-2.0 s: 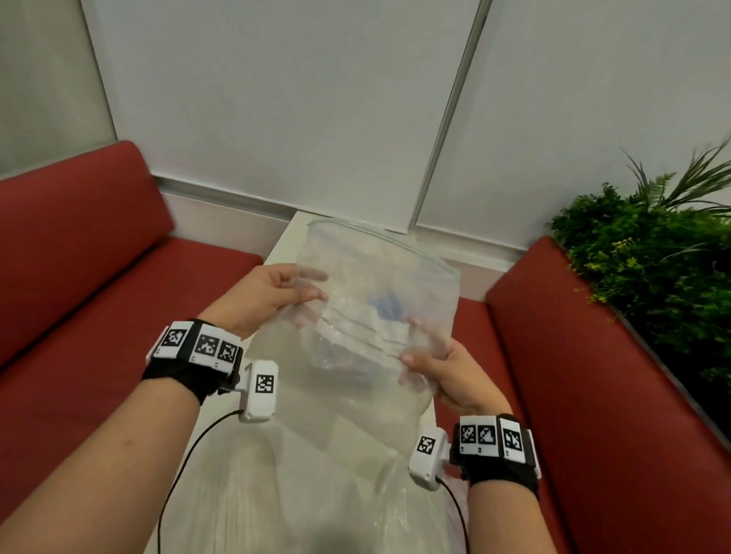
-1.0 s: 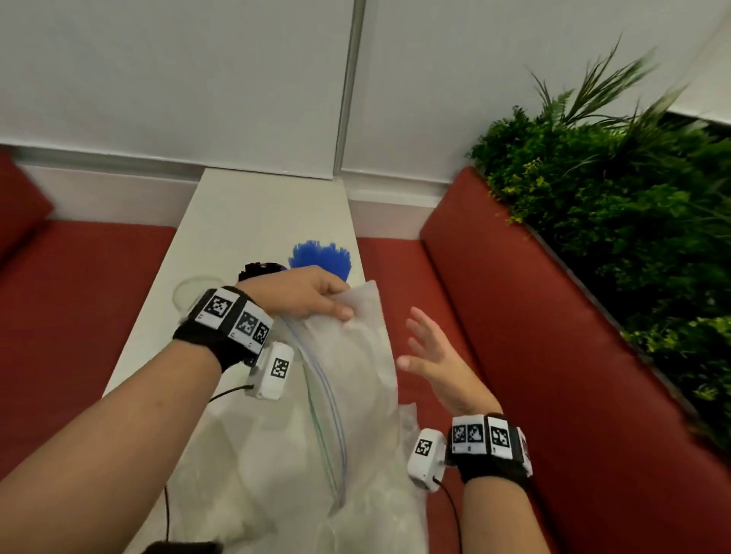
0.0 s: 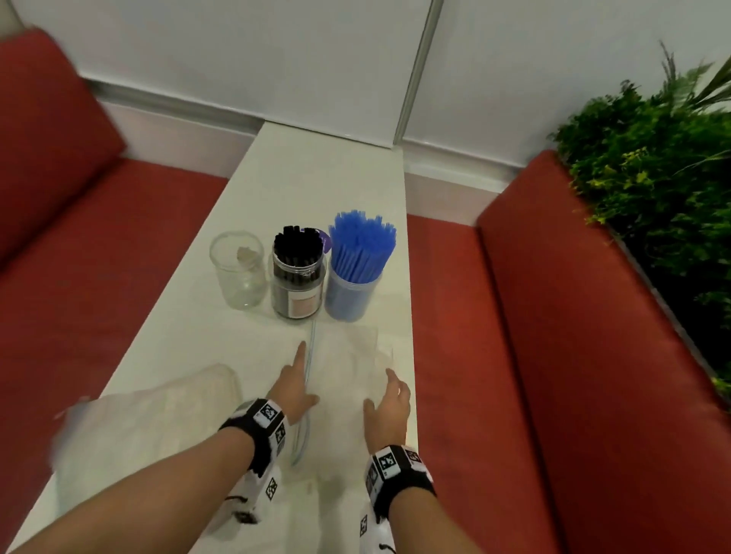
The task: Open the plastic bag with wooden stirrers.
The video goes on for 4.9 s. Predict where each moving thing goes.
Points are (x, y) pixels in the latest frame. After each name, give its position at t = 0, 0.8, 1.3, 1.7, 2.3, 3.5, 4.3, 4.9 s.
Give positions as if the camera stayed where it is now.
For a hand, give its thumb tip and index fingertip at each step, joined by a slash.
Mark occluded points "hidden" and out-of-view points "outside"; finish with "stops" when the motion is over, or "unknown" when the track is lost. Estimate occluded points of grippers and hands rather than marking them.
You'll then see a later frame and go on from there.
empty clear zip bag: (340, 394) (322, 376) stops
clear zip bag of wooden stirrers: (148, 434) (48, 470) outside outside outside outside outside outside
left hand: (319, 395)/(301, 341) (111, 390)/(109, 370) (118, 315)/(124, 322) (213, 278)/(224, 279) (225, 273)/(221, 283) (197, 282)/(208, 305) (211, 316)/(202, 327) (219, 291)/(224, 295)
right hand: (371, 401)/(386, 370) (212, 383)/(199, 363) (171, 328)/(175, 329) (215, 295)/(198, 296) (220, 284)/(218, 284) (236, 268)/(221, 289) (199, 315)/(219, 306) (230, 291)/(224, 283)

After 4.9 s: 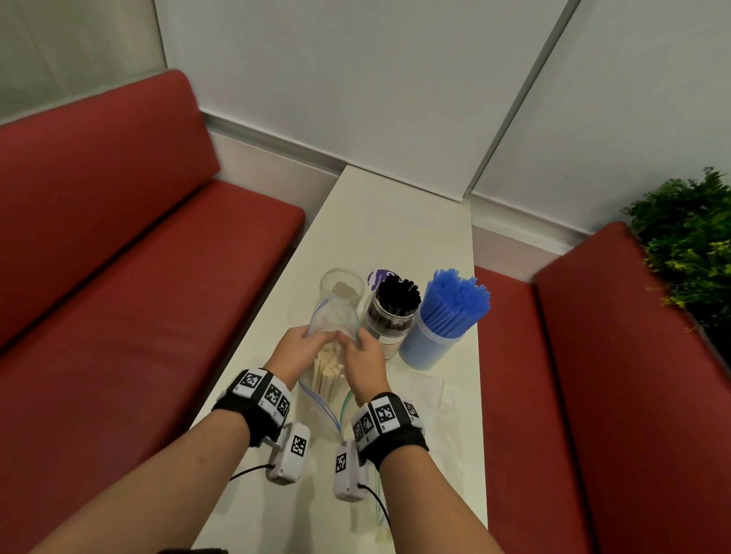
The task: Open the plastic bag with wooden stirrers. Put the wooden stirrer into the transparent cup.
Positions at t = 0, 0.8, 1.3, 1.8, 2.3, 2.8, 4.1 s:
clear zip bag of wooden stirrers: (329, 368) (325, 357) (330, 358) (298, 365) (296, 394) (312, 415) (328, 426)
left hand: (336, 331)/(337, 335) (331, 326)/(328, 324) (327, 328)/(327, 331) (284, 347)/(288, 355) (276, 387)/(269, 383) (273, 403)/(318, 371) (311, 432)/(323, 403)
right hand: (343, 332)/(337, 323) (343, 327)/(341, 323) (341, 328)/(343, 326) (316, 371)/(317, 361) (324, 411)/(330, 378) (344, 431)/(329, 386) (371, 445)/(357, 420)

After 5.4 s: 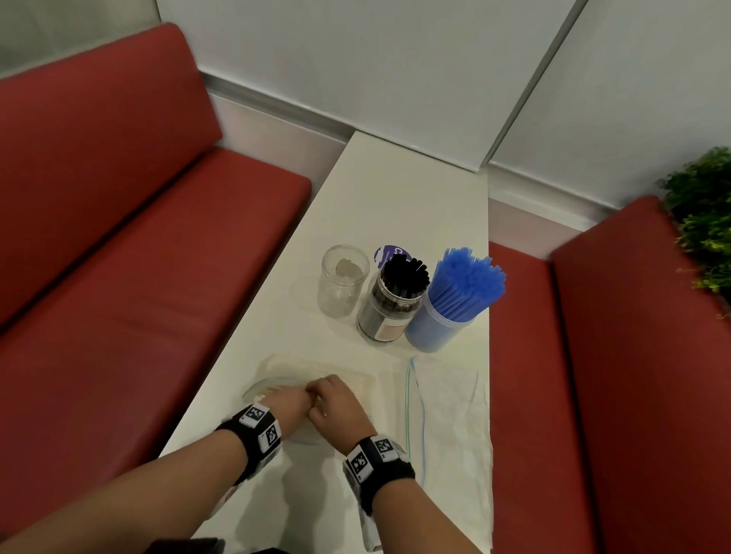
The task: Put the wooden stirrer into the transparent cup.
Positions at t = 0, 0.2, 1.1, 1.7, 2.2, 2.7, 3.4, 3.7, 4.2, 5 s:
bunch of wooden stirrers: hidden hidden (368, 253) (336, 288) (353, 210) (332, 259) (342, 266) stops
left hand: (300, 403)/(306, 396) (304, 410)/(299, 403) (348, 300)/(358, 310) (349, 320)/(338, 330) (332, 375)/(324, 386) (314, 389)/(323, 380) (305, 391)/(313, 390) (309, 385)/(308, 385) (356, 328)/(331, 351) (367, 314)/(350, 330)
right hand: (318, 407)/(310, 390) (311, 416)/(315, 398) (332, 253)/(344, 283) (317, 253)/(337, 270) (349, 177)/(363, 207) (334, 239)/(344, 247) (313, 355)/(314, 363) (318, 376)/(319, 378) (354, 356)/(344, 357) (349, 329)/(344, 357)

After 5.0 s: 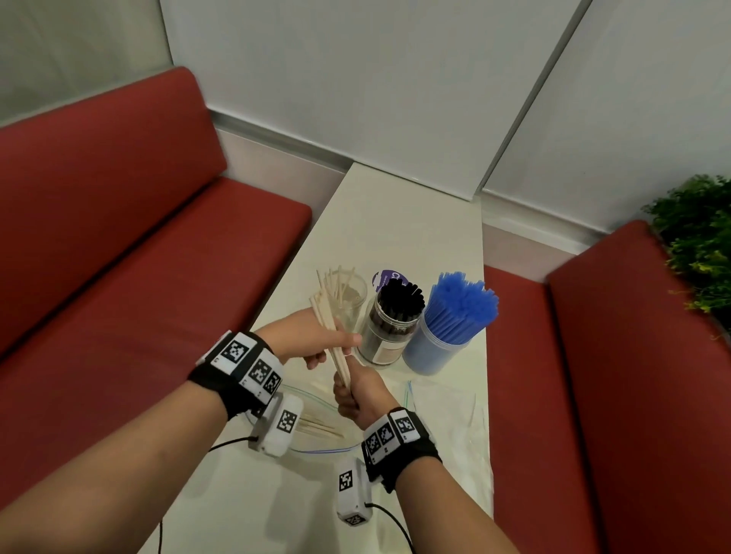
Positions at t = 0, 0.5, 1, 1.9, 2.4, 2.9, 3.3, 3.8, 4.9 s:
bunch of wooden stirrers: (332, 335) (330, 304) (334, 268) hidden hidden hidden hidden hidden hidden
bunch of wooden stirrers: hidden hidden hidden hidden (360, 327) (349, 320) (354, 336) (344, 324) (339, 302)
left hand: (364, 337)/(347, 352) (346, 317)/(343, 320) (350, 265)/(339, 271) (317, 262)/(323, 275) (308, 326)/(318, 347) (349, 348)/(344, 357) (337, 274)/(361, 316) (357, 313)/(348, 333) (362, 288)/(342, 282)
right hand: (347, 351)/(341, 380) (340, 354)/(320, 370) (304, 418)/(298, 409) (311, 422)/(301, 406) (346, 298)/(342, 324) (332, 279)/(343, 308) (329, 313)/(333, 322) (319, 344)/(327, 339) (310, 440)/(304, 422)

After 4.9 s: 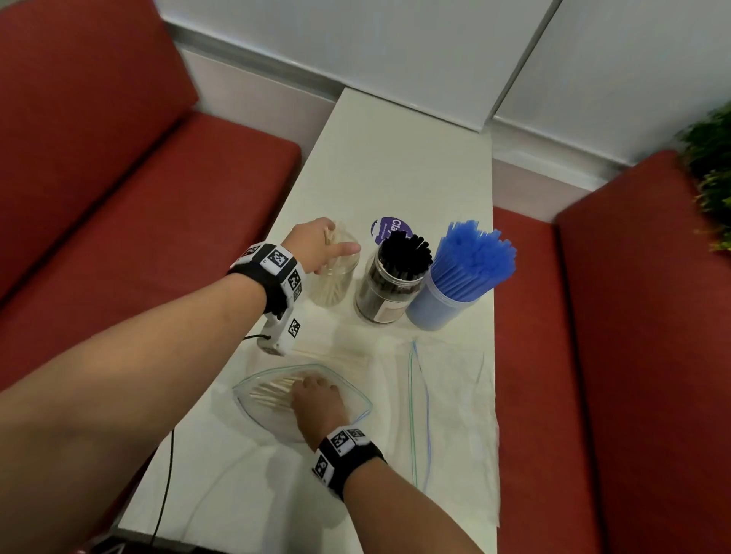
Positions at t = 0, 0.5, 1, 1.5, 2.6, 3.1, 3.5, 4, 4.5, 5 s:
bunch of wooden stirrers: hidden hidden (328, 357) (337, 299) (342, 288) (337, 221) (332, 236) hidden hidden hidden
left hand: (359, 245)/(335, 237) (344, 279)/(325, 316) (307, 297)/(308, 330) (365, 277)/(351, 315) (373, 297)/(359, 312) (355, 230)/(351, 236) (346, 238)/(336, 242) (353, 244)/(318, 253) (351, 375)/(330, 395) (322, 313)/(318, 352)
right hand: (311, 405)/(304, 386) (320, 406)/(307, 389) (325, 381)/(318, 380) (327, 343)/(322, 333) (327, 329)/(335, 336) (312, 397)/(312, 402) (322, 411)/(309, 387) (319, 400)/(315, 392) (318, 401)/(314, 393) (332, 404)/(314, 406)

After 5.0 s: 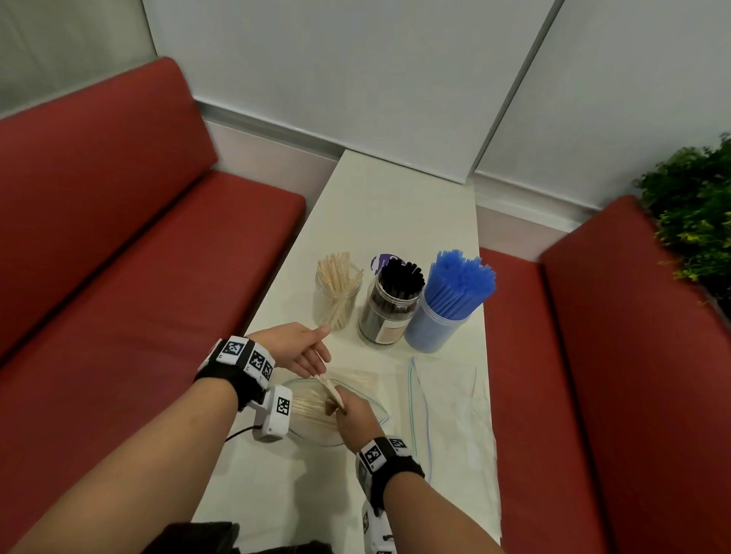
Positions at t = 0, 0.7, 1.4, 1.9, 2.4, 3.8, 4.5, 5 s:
bunch of wooden stirrers: (333, 394) (350, 317) (380, 304) (362, 333) (350, 221) hidden hidden hidden
bunch of wooden stirrers: hidden hidden hidden hidden hidden hidden (346, 329) (367, 301)
left hand: (332, 325)/(328, 361) (382, 293)/(359, 327) (415, 288)/(395, 311) (383, 348)/(372, 350) (367, 228)/(360, 227) (344, 262)/(348, 275) (374, 308)/(366, 334) (396, 274)/(383, 287)
right hand: (340, 412)/(324, 413) (338, 359)/(334, 344) (377, 320)/(359, 316) (370, 343)/(367, 369) (325, 404)/(323, 419) (338, 420)/(327, 407) (332, 349)/(330, 332) (377, 317)/(345, 321)

